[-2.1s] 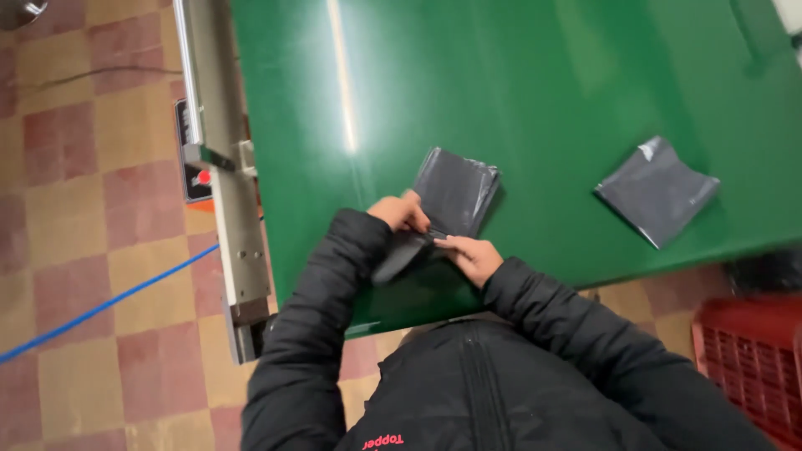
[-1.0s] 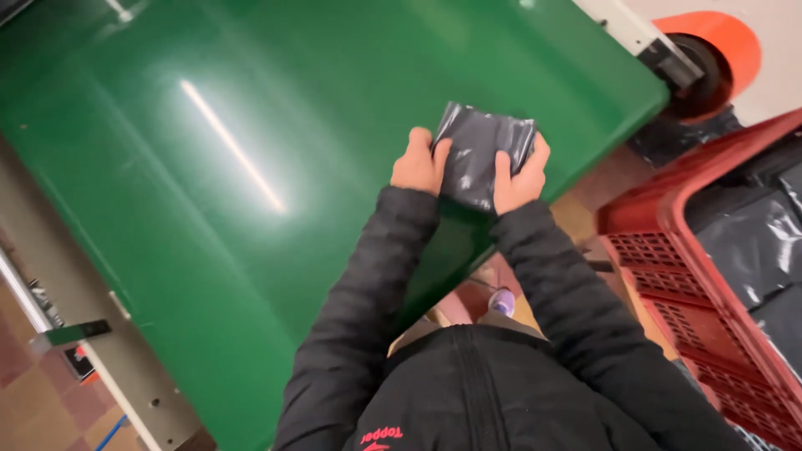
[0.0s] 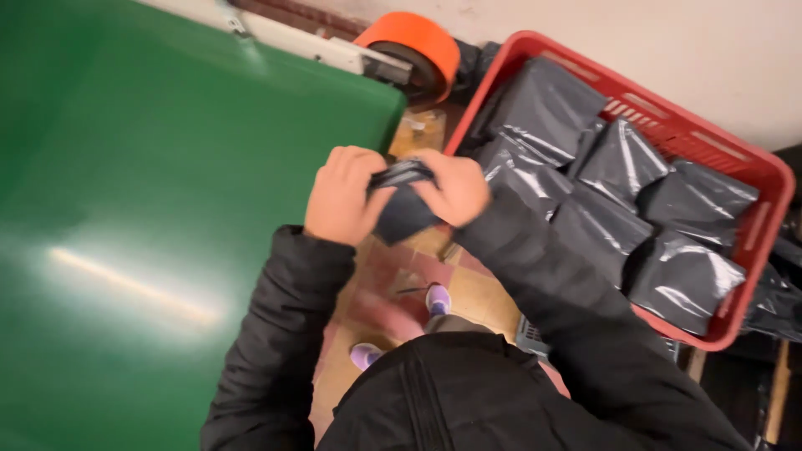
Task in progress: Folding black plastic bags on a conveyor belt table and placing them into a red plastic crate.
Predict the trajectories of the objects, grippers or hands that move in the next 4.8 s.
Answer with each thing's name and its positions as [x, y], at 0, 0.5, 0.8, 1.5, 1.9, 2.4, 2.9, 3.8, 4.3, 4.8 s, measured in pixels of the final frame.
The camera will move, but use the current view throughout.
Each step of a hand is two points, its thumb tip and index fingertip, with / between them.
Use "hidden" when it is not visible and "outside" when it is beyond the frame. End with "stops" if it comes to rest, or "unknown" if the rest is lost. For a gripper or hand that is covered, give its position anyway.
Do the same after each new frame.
black plastic bag: [403, 200] [519, 185] [478, 193] [404, 238] stops
black plastic bag: hidden hidden outside outside [186, 198] [204, 278] [226, 270] [182, 288] [169, 291] [226, 266]
left hand: [389, 190]/[381, 164] [488, 214]/[514, 173] [480, 199]/[491, 182] [301, 354]/[254, 332] [305, 268]/[290, 245] [209, 347]/[215, 341] [132, 312]/[129, 313] [146, 343]/[186, 297] [234, 329]/[213, 321] [219, 259]/[251, 274]
right hand: [414, 183]/[407, 159] [525, 196]/[532, 170] [542, 210]/[549, 175] [317, 275]/[316, 243] [354, 205]/[350, 213] [364, 197]/[356, 185] [199, 197]/[184, 168] [237, 236]/[224, 239] [262, 231]/[251, 235] [306, 277]/[292, 275]

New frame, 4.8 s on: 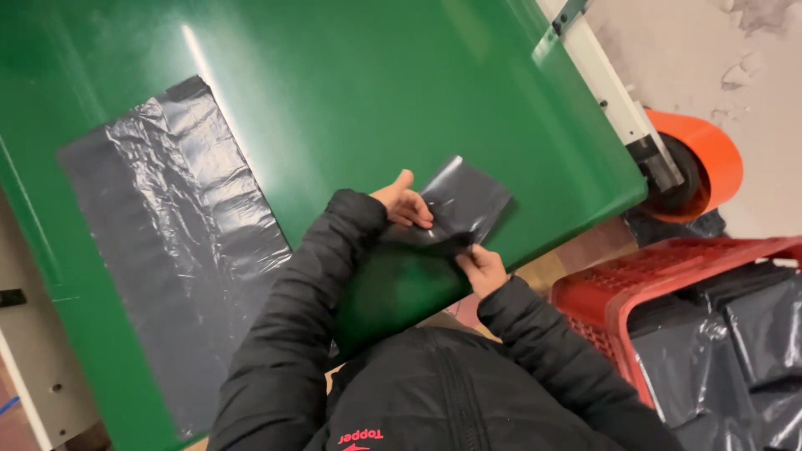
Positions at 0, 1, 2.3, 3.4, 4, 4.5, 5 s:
black plastic bag: [457, 209] [448, 227] [454, 281] [454, 281] [454, 281] [454, 281] [462, 215]
black plastic bag: [173, 244] [173, 244] [230, 300] [246, 323] [297, 325] [297, 292] [424, 237]
left hand: [419, 188]/[426, 220] [387, 293]/[371, 263] [143, 271]/[163, 267] [160, 322]/[176, 305] [295, 366]/[298, 356] [268, 284]/[250, 290] [394, 217]/[382, 210]
right hand: [460, 263]/[452, 251] [426, 236]/[419, 205] [266, 217]/[268, 207] [307, 329]/[296, 329] [311, 383]/[293, 375] [330, 295]/[324, 289] [458, 227]/[490, 210]

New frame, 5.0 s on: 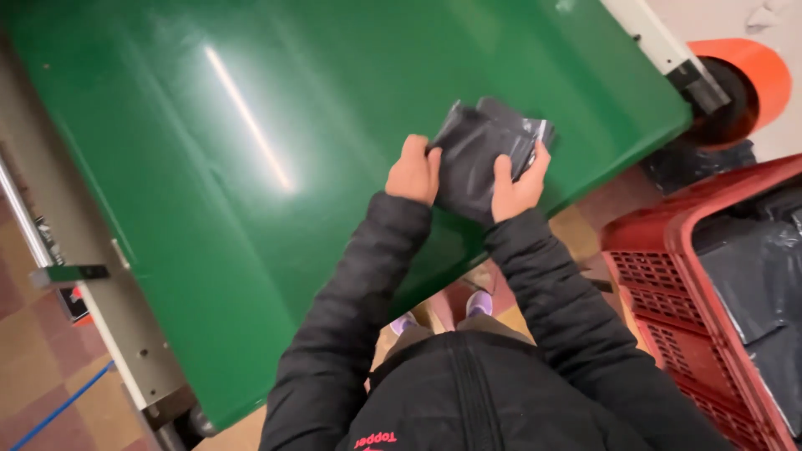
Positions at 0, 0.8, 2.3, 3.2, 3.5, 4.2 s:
black plastic bag: [474, 163] [505, 153] outside [662, 324] stops
black plastic bag: hidden hidden hidden [187, 144] [241, 214] [249, 254]
left hand: [438, 149]/[426, 144] [470, 145]/[455, 140] [714, 332]/[731, 325] [321, 326]/[288, 290] [303, 342]/[273, 303] [131, 236]/[157, 233]
right hand: [503, 158]/[537, 138] [502, 159]/[531, 135] [756, 362]/[787, 363] [355, 307]/[332, 263] [354, 313]/[328, 273] [256, 183]/[257, 176]

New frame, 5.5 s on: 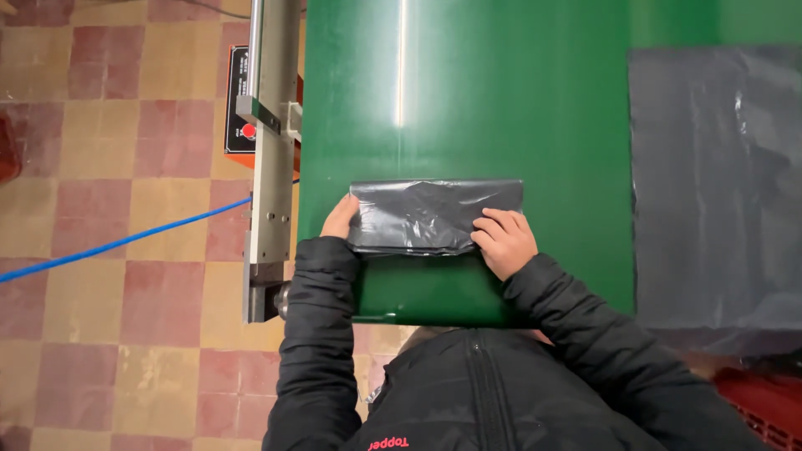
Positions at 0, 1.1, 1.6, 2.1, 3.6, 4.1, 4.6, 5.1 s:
black plastic bag: [434, 217] [455, 214] [483, 203] [518, 228] stops
black plastic bag: [717, 194] [717, 194] [717, 194] [717, 194] [682, 174] [696, 208] [732, 185] [728, 200]
left hand: [350, 199]/[355, 197] [412, 254]/[406, 250] [447, 192]/[431, 199] [612, 293]/[639, 270] [605, 116]/[598, 109] [570, 164]/[619, 173] [651, 188]/[623, 155] [654, 242]/[645, 236]
right hand: [482, 238]/[475, 234] [436, 278]/[425, 250] [500, 212]/[493, 212] [659, 290]/[636, 290] [750, 109]/[759, 94] outside outside [710, 250]/[712, 223]

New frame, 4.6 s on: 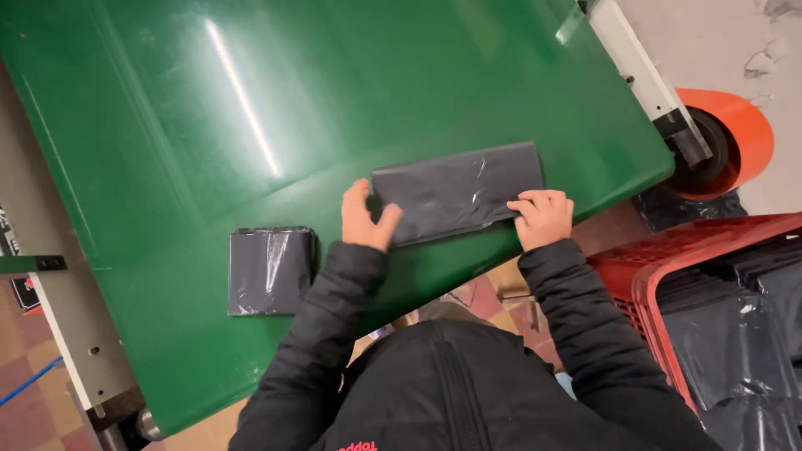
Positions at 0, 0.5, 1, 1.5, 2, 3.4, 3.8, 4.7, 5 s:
black plastic bag: [457, 193] [465, 205] [489, 221] [427, 226] [320, 241] outside outside hidden hidden
black plastic bag: hidden hidden hidden hidden hidden hidden hidden [103, 245] [189, 281]
left hand: [395, 208]/[365, 182] [423, 253]/[416, 249] [461, 203]/[439, 201] [390, 235]/[381, 231] [291, 223]/[271, 223] [621, 427]/[656, 441] outside [256, 400]/[221, 375] [212, 400]/[198, 382]
right hand: [521, 213]/[512, 206] [450, 257]/[442, 233] [499, 253]/[499, 240] [437, 225]/[455, 198] [330, 248]/[353, 200] outside outside [293, 381]/[267, 349] [312, 366]/[283, 355]

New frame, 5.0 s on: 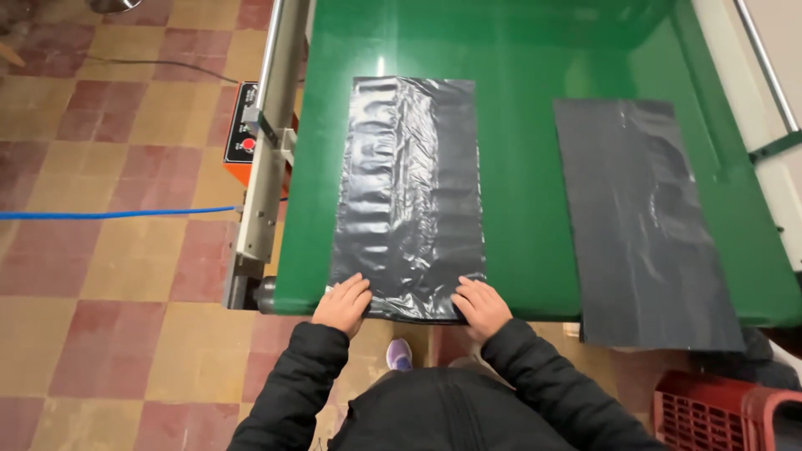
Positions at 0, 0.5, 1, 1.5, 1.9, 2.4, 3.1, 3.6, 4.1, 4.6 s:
black plastic bag: [409, 198] [387, 209] [366, 196] [364, 187] [395, 207] [413, 227] [412, 254] [407, 236] [413, 215] [413, 215]
black plastic bag: [644, 223] [644, 223] [644, 223] [644, 223] [644, 223] [644, 223] [644, 223] [644, 223] [617, 192] [606, 196]
left hand: [365, 312]/[365, 290] [314, 167]/[322, 170] [304, 178]/[295, 178] [382, 186]/[383, 173] [311, 167]/[334, 171] [407, 245]/[402, 202] [374, 235]/[374, 240] [400, 216]/[391, 199] [618, 277]/[629, 273] [581, 134]/[579, 133]
right hand: [466, 311]/[453, 288] [450, 178]/[449, 170] [406, 136]/[408, 122] [407, 146]/[407, 136] [435, 218]/[428, 211] [406, 228]/[426, 193] [422, 272]/[416, 266] [518, 322]/[495, 328] [638, 316]/[640, 293] [697, 163]/[705, 140]

